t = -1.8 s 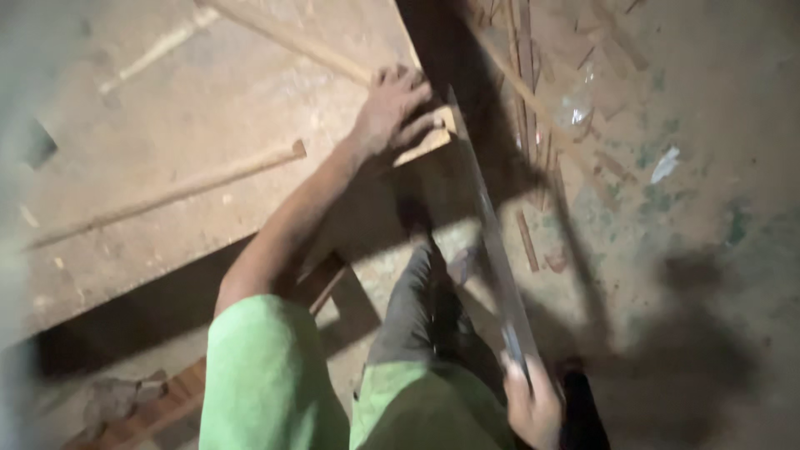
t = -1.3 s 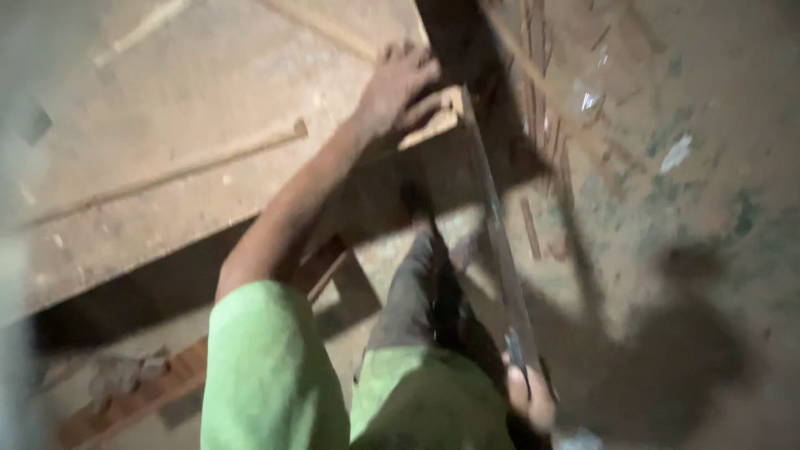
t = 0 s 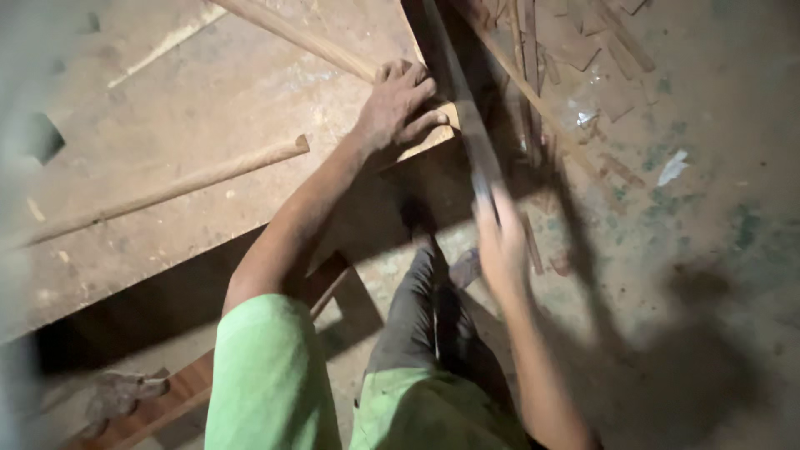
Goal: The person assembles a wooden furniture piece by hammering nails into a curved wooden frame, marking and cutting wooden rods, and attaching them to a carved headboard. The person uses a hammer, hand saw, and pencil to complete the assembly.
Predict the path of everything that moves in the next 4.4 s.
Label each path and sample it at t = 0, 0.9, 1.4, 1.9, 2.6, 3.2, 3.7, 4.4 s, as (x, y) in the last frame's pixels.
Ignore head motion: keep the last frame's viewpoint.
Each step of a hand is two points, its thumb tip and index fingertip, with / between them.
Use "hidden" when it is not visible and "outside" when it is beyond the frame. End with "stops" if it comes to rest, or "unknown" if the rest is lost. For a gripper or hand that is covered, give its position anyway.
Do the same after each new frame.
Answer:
hand saw: (465, 112) (498, 254) (485, 219) (464, 80) (470, 110) (471, 128) (528, 154) outside
light wooden molding rod: (312, 44) (332, 40) (336, 52) (321, 52) (330, 51) (326, 42) (322, 36) (312, 29)
left hand: (444, 121)/(431, 92) (445, 115)/(431, 88) (445, 114)/(434, 87) (447, 123)/(434, 96) (447, 120)/(436, 93) (449, 120)/(435, 95) (451, 118)/(449, 83) (450, 116)/(448, 106)
right hand: (484, 206)/(491, 190) (507, 366)/(501, 354) (496, 307)/(489, 298) (472, 159)/(473, 144) (478, 188)/(477, 184) (481, 221)/(476, 217) (537, 288)/(538, 272) (299, 4)/outside

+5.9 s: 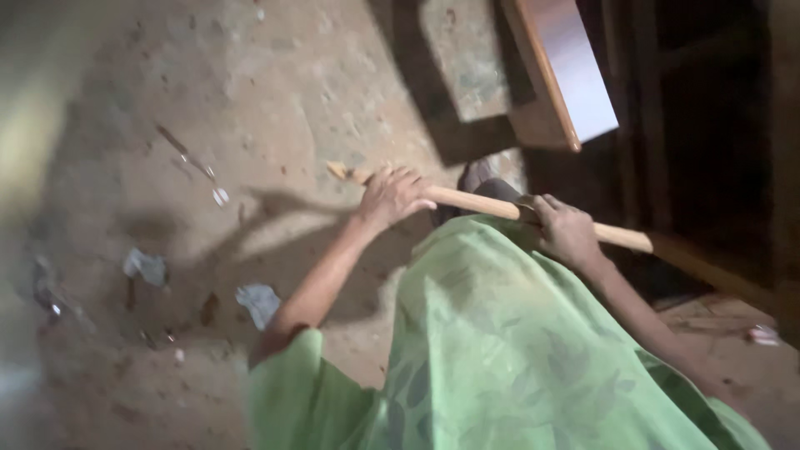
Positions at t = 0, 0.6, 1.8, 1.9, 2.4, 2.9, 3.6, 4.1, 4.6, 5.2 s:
light wooden molding rod: (481, 204) outside outside outside outside outside outside outside outside outside
left hand: (431, 205)/(427, 181) outside outside outside outside outside outside outside outside outside
right hand: (526, 227)/(528, 200) outside outside outside outside outside outside outside outside outside

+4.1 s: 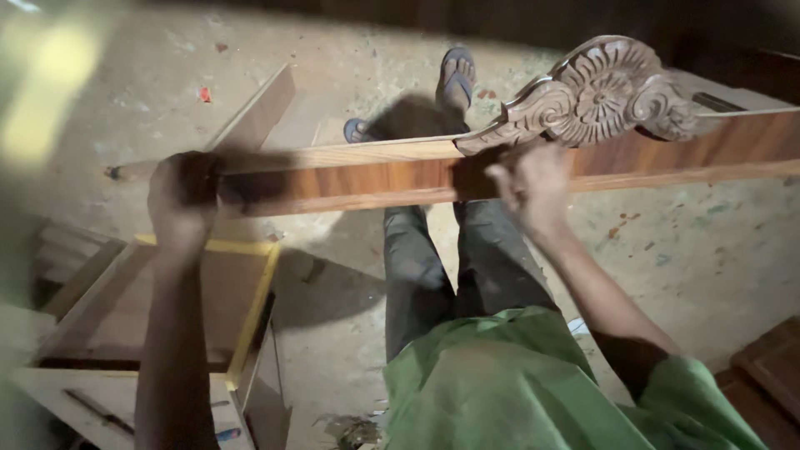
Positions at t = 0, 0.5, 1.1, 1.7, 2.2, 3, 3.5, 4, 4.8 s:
light wooden molding rod: (290, 159) (298, 156) (298, 157) (298, 156) (297, 156) (290, 150) (302, 155) (312, 159) (295, 159)
left hand: (210, 168)/(209, 165) (218, 171)/(215, 158) (214, 175)/(211, 154) (211, 172)/(211, 155) (215, 170)/(216, 159) (369, 124)/(361, 100) (364, 125)/(364, 104) (366, 129)/(368, 108) (365, 120)/(364, 104)
right hand: (492, 164)/(511, 172) (394, 167)/(380, 138) (399, 171)/(384, 144) (401, 170)/(387, 145) (402, 170)/(388, 144) (403, 169)/(390, 141) (468, 125)/(461, 97) outside (528, 152)/(525, 149)

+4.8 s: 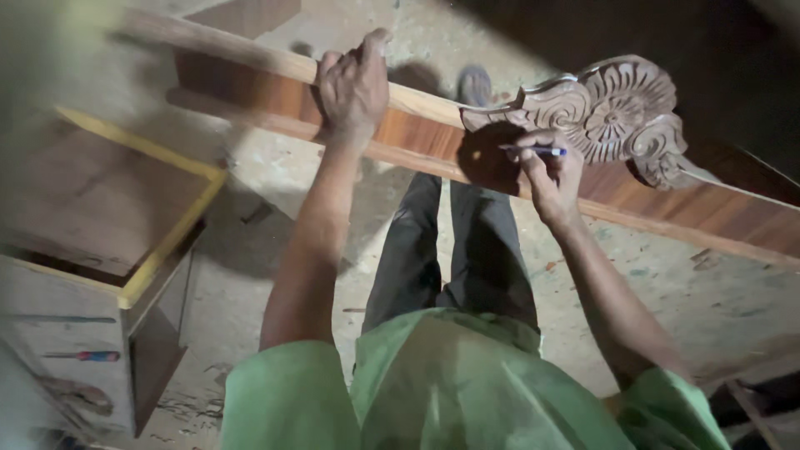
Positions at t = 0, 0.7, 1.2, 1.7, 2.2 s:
blue-tipped marking pen: (534, 149) (492, 126) (488, 120) stops
right hand: (529, 151)/(526, 146) (489, 124)/(487, 121) (481, 122)/(478, 118) stops

